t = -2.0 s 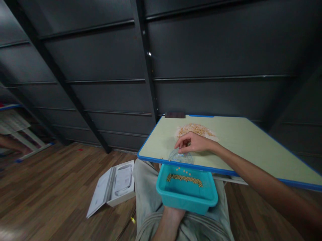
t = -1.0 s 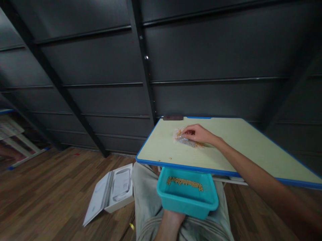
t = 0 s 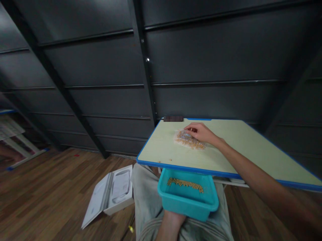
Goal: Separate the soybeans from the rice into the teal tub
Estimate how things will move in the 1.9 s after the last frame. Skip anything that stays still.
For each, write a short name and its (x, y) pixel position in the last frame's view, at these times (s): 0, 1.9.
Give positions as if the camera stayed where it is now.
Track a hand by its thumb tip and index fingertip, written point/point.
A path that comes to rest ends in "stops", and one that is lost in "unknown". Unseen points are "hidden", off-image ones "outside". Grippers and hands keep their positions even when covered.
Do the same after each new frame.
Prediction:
clear plastic protractor: (185, 135) (203, 141)
right hand: (187, 132)/(183, 132) (208, 141)/(207, 138)

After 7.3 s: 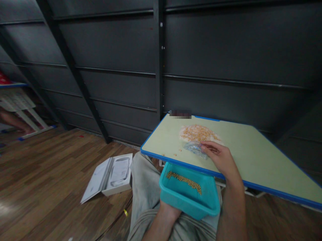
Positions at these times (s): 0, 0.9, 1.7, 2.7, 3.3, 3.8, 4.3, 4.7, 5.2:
clear plastic protractor: (195, 149) (186, 155) (202, 143) (194, 148) (189, 154) (197, 147) (210, 141) (206, 142) (203, 143)
left hand: (174, 171)/(186, 168) (175, 172)/(185, 166) (171, 176)/(178, 175) (171, 176)/(181, 173) (174, 172)/(182, 171) (172, 171)/(183, 166) (170, 174)/(181, 170) stops
right hand: (202, 147)/(200, 144) (192, 152)/(189, 150) (209, 142)/(208, 139) (201, 144)/(198, 143) (195, 150)/(192, 148) (202, 143)/(202, 140) (217, 140)/(217, 136) (214, 140)/(213, 138) (211, 141)/(209, 140)

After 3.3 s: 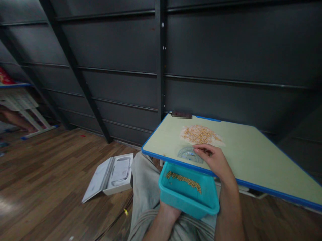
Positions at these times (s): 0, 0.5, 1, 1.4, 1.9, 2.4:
clear plastic protractor: (190, 154) (198, 147) (211, 141) (208, 142) (204, 143) (200, 147)
right hand: (196, 150)/(193, 148) (203, 144)/(203, 140) (218, 140)/(219, 136) (215, 141)/(214, 138) (212, 142)/(211, 140) (207, 143)/(206, 141)

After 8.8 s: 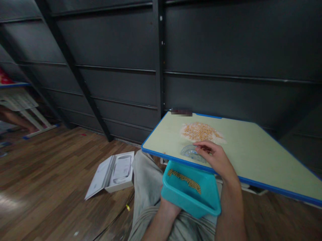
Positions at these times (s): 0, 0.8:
clear plastic protractor: (193, 153) (204, 141)
right hand: (197, 149)/(194, 146) (211, 140)/(210, 137)

